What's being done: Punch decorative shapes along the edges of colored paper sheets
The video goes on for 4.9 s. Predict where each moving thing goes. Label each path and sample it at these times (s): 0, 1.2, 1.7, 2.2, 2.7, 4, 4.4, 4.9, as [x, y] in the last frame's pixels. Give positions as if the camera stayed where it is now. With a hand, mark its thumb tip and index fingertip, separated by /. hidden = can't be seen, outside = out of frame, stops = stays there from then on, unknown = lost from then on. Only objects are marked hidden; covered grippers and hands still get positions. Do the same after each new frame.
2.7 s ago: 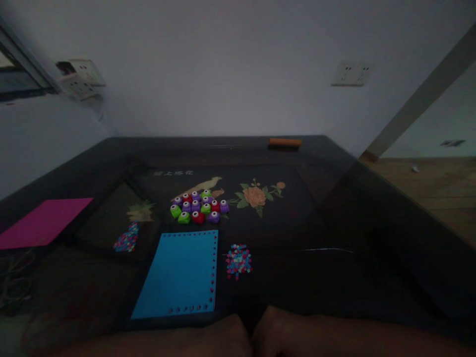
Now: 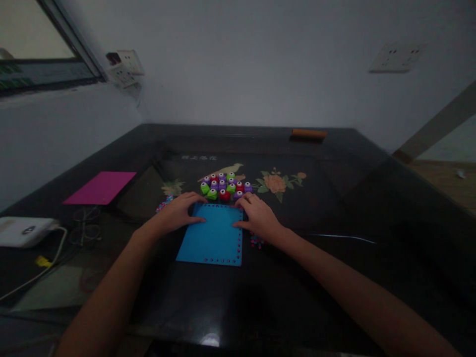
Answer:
blue paper sheet with punched edges: [214, 233] [221, 215] [235, 198] [233, 198] [234, 198] [194, 172] [199, 175] [231, 184]
purple craft punch: [238, 196] hidden hidden hidden hidden [240, 195] [241, 194] [275, 211]
left hand: [205, 220]/[207, 204] [203, 198]/[201, 186] [227, 228]/[223, 236] [231, 231]/[226, 245] [233, 232]/[228, 240] [213, 199]/[213, 200] [218, 202]/[216, 205] [246, 213]/[240, 218]
right hand: [235, 225]/[237, 207] [239, 202]/[240, 201] [256, 182]/[263, 185] [253, 180]/[259, 182] [254, 180]/[259, 182] [237, 198]/[243, 194] [238, 197]/[243, 192] [268, 214]/[273, 206]

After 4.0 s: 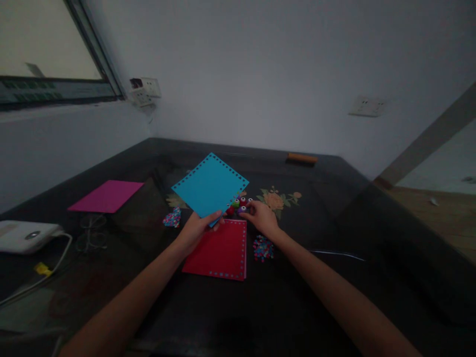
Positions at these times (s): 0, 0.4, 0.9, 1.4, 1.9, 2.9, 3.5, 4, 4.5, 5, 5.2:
blue paper sheet with punched edges: [211, 187] [216, 190] [241, 199] [250, 202] [246, 203] hidden [254, 208] [260, 210] [259, 209] [255, 210] [255, 209]
purple craft punch: [243, 210] [245, 209] [279, 226] [287, 231] [283, 233] [284, 238] stops
left hand: [223, 212]/[222, 213] [229, 215]/[225, 218] [254, 226]/[246, 231] [264, 232]/[257, 239] [262, 235]/[256, 246] unknown
right hand: [241, 213]/[246, 210] [242, 212]/[246, 208] [272, 228]/[275, 221] [287, 234]/[284, 228] [285, 238]/[279, 227] [280, 250]/[280, 236] [278, 251]/[279, 239] [276, 253]/[275, 241] [275, 251]/[275, 239] stops

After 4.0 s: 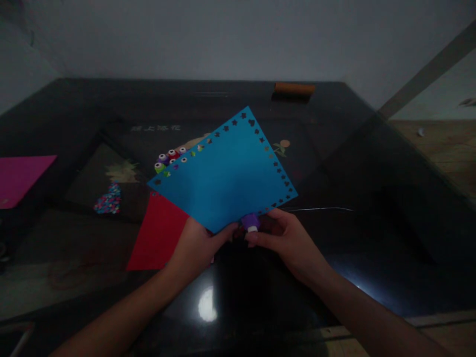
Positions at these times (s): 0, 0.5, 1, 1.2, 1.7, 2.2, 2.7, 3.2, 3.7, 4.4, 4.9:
left hand: [236, 223]/[233, 223] [235, 222]/[235, 217] [235, 223]/[236, 218] [235, 223]/[235, 227] [237, 225]/[237, 236] [237, 225]/[237, 235] [237, 226]/[237, 237] stops

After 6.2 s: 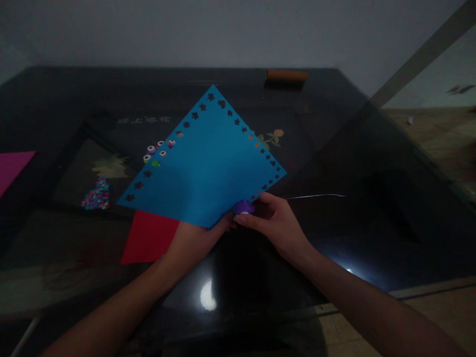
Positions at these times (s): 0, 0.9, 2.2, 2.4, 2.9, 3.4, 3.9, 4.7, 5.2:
blue paper sheet with punched edges: [205, 164] [198, 166] [197, 170] [195, 169] [197, 166] [191, 158] [200, 159] [198, 160] [195, 158]
purple craft punch: [244, 208] [244, 208] [231, 200] [231, 200] [237, 202] [227, 197] [232, 202] [246, 202] [264, 182]
left hand: [230, 213]/[233, 213] [232, 213]/[234, 221] [223, 196]/[221, 202] [224, 197]/[220, 201] [232, 201]/[227, 202] [224, 195]/[220, 197] [230, 201]/[226, 194] [214, 190]/[214, 190] [209, 188]/[211, 194]
right hand: [234, 221]/[237, 205] [235, 219]/[239, 208] [248, 199]/[239, 188] [250, 196]/[242, 189] [235, 212]/[234, 193] [253, 200]/[246, 197] [241, 211]/[239, 198] [246, 208]/[242, 192] [259, 193]/[259, 175]

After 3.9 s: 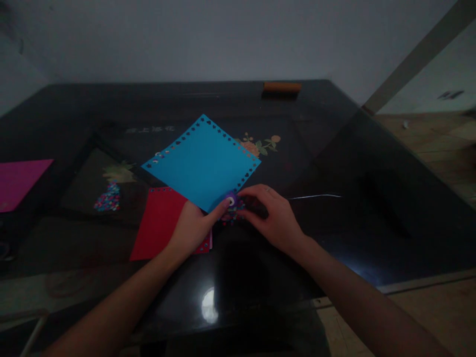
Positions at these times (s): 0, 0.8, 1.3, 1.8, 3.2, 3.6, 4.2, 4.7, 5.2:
blue paper sheet with punched edges: [203, 163] [201, 163] [199, 162] [204, 162] [249, 187] [253, 188] [280, 184] [306, 200] [300, 203]
purple craft punch: [232, 200] [244, 200] [260, 182] [259, 191] [303, 156] stops
left hand: [230, 200]/[226, 194] [215, 190]/[215, 191] [211, 188]/[213, 194] [216, 191]/[218, 194] [242, 215]/[234, 210] [242, 217]/[236, 208] [238, 217]/[234, 215] [290, 240]/[301, 233] [286, 243]/[298, 229]
right hand: [240, 209]/[238, 197] [245, 206]/[241, 192] [256, 192]/[256, 176] [257, 193]/[257, 185] [299, 160]/[297, 150] [287, 154]/[282, 159] [305, 162]/[308, 162] [321, 179]/[323, 176] [313, 181]/[313, 173]

